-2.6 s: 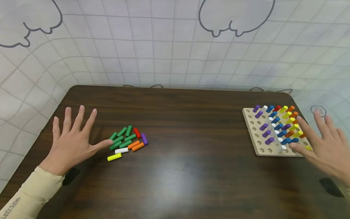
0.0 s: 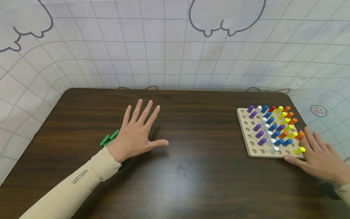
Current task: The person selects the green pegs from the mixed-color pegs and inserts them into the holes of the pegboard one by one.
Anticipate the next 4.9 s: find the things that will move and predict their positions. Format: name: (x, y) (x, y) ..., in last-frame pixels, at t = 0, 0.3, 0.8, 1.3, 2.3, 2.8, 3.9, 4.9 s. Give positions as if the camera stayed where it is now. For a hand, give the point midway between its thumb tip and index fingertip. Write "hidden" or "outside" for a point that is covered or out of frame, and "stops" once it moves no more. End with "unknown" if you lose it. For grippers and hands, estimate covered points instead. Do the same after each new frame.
wooden pegboard with colored pegs: (271, 132) (271, 132) (269, 133) (269, 132) (252, 135) (240, 136) (219, 140) (199, 144)
right hand: (289, 143) (288, 144) (287, 145) (287, 144) (269, 146) (259, 146) (239, 151) (225, 147)

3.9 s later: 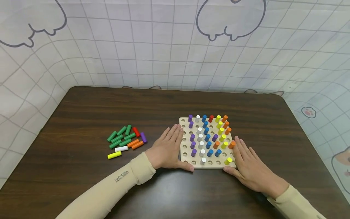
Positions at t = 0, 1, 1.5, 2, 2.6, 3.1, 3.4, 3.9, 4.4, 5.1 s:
wooden pegboard with colored pegs: (207, 142) (187, 145) stops
right hand: (225, 152) (212, 148) (213, 128) (209, 134) stops

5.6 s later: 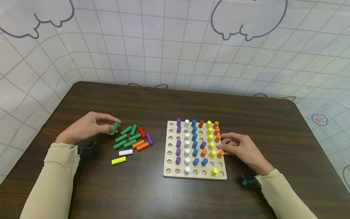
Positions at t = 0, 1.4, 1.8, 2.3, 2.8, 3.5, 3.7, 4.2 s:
green peg: (114, 128) (140, 105) (155, 103) (169, 106) (172, 113) (172, 118) stops
left hand: (120, 126) (142, 102) (156, 101) (169, 104) (173, 111) (173, 117) stops

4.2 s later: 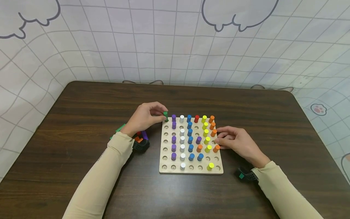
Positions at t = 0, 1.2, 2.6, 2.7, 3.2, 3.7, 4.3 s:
left hand: (167, 116) (167, 116) (136, 112) (134, 113) (127, 118) (126, 120) (126, 123)

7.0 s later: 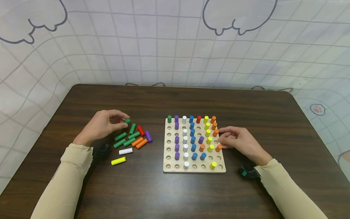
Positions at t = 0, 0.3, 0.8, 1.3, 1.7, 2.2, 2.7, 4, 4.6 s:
green peg: (127, 122) (130, 121) (136, 118) (145, 116) (153, 115) (161, 116) (166, 118) (169, 124) (169, 125)
left hand: (130, 122) (133, 123) (138, 119) (147, 118) (154, 117) (163, 117) (167, 119) (170, 124) (170, 124)

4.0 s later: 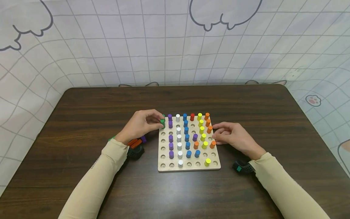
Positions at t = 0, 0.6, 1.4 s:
left hand: (164, 123) (163, 123) (157, 118)

